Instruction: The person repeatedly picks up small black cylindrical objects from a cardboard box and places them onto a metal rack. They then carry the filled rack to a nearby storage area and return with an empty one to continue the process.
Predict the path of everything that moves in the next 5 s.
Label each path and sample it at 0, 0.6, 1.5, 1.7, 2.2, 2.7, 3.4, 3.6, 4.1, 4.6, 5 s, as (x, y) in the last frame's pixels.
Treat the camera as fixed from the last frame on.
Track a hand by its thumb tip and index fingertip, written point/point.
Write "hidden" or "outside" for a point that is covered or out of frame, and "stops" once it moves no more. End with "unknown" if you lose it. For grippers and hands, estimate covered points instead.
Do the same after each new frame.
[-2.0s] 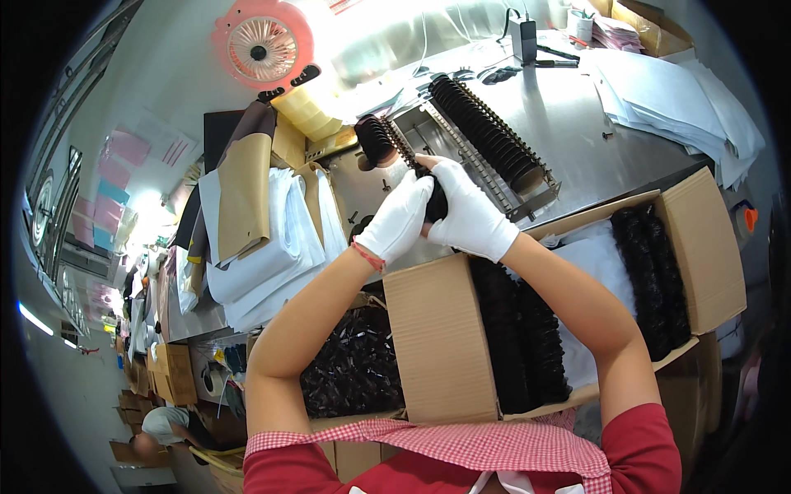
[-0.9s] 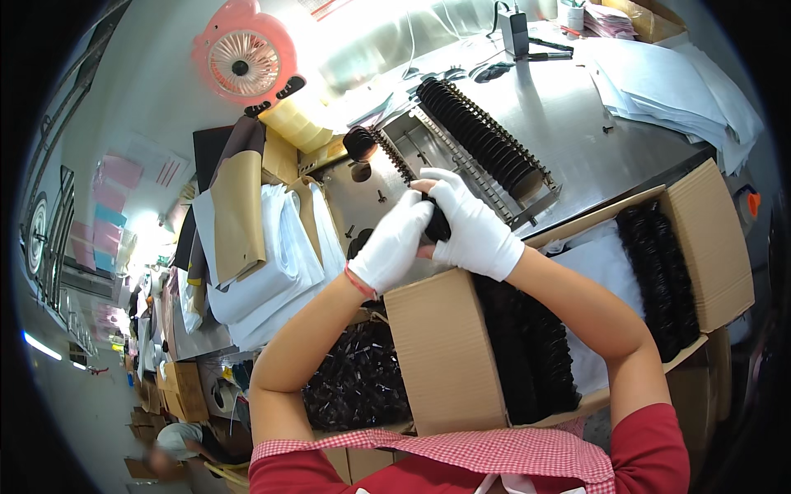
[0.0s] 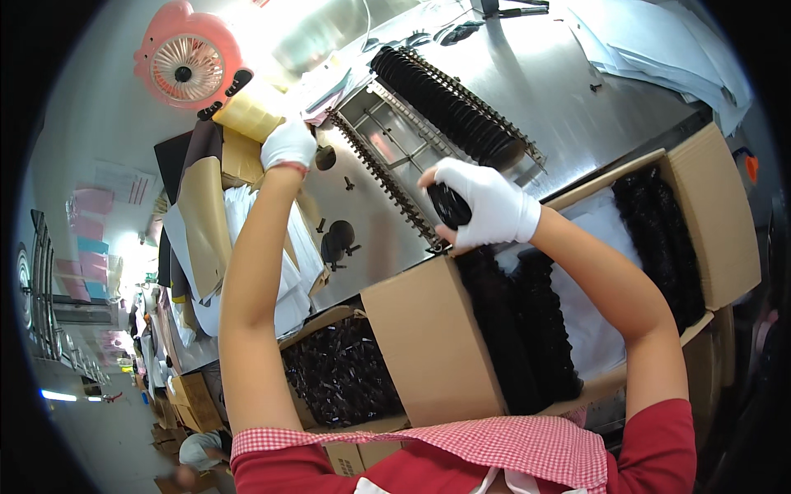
stack of dark lenses: (450, 205) (507, 345) (537, 234) (529, 240) (529, 256) hidden hidden hidden hidden hidden hidden
stack of dark lenses: (445, 105) (445, 105) (445, 105) (445, 105) (445, 105) (445, 105) (445, 156) (472, 180) (473, 185) (470, 171) (449, 141)
left hand: (307, 126)/(298, 125) (539, 363)/(521, 307) (540, 258)/(514, 226) (526, 258)/(506, 228) (533, 280)/(520, 234) (497, 149)/(440, 125) (455, 173)/(438, 172) (460, 174)/(442, 154) (472, 126)/(418, 103) (422, 112)/(410, 106) (450, 144)/(451, 133)
right hand: (441, 228)/(425, 188) (506, 376)/(500, 335) (553, 237)/(536, 209) (547, 243)/(532, 213) (535, 248)/(525, 223) (464, 265)/(455, 219) (455, 223)/(463, 139) (475, 194)/(463, 156) (486, 201)/(462, 175) (476, 184)/(458, 152) (440, 184)/(450, 104)

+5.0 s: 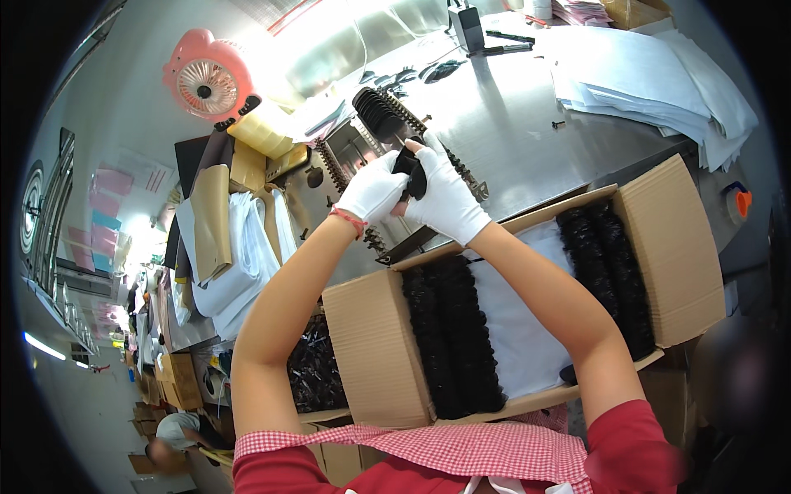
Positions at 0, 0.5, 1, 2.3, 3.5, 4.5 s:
stack of dark lenses: (410, 173) (410, 175) (401, 189) (416, 170) (536, 380) (521, 385)
slotted metal rack: (386, 179) (386, 179) (386, 179) (386, 179) (386, 179) (373, 156)
left hand: (404, 177)/(411, 167) (393, 161)/(385, 147) (394, 143)/(385, 134) (366, 107)/(358, 90) (541, 389)/(529, 375) (406, 292)/(374, 271)
right hand: (391, 210)/(406, 143) (398, 188)/(396, 158) (405, 201)/(387, 178) (401, 183)/(409, 148) (568, 372)/(568, 372) (384, 199)/(392, 176)

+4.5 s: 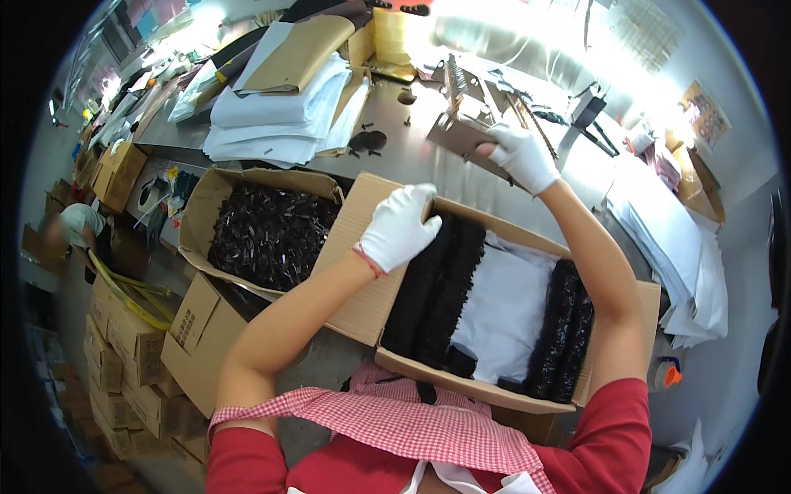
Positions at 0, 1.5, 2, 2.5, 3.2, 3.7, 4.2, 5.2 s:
slotted metal rack: (484, 121) (265, 217) (263, 218) (334, 209) (572, 429) outside outside outside
thin metal rod: hidden (416, 238) (486, 219) (661, 353) hidden hidden hidden hidden
thin metal rod: hidden hidden (492, 159) (667, 345) hidden hidden hidden hidden
left hand: (441, 222)/(430, 188) (245, 227)/(262, 177) (234, 232)/(249, 186) (293, 215)/(327, 144) (546, 436)/(595, 455) (493, 366)/(545, 362) (507, 383)/(543, 367) (501, 359)/(534, 335)
right hand: (480, 150)/(492, 143) (352, 158)/(359, 164) (545, 151)/(539, 156) (695, 356)/(690, 355) (524, 454)/(578, 437) outside outside outside

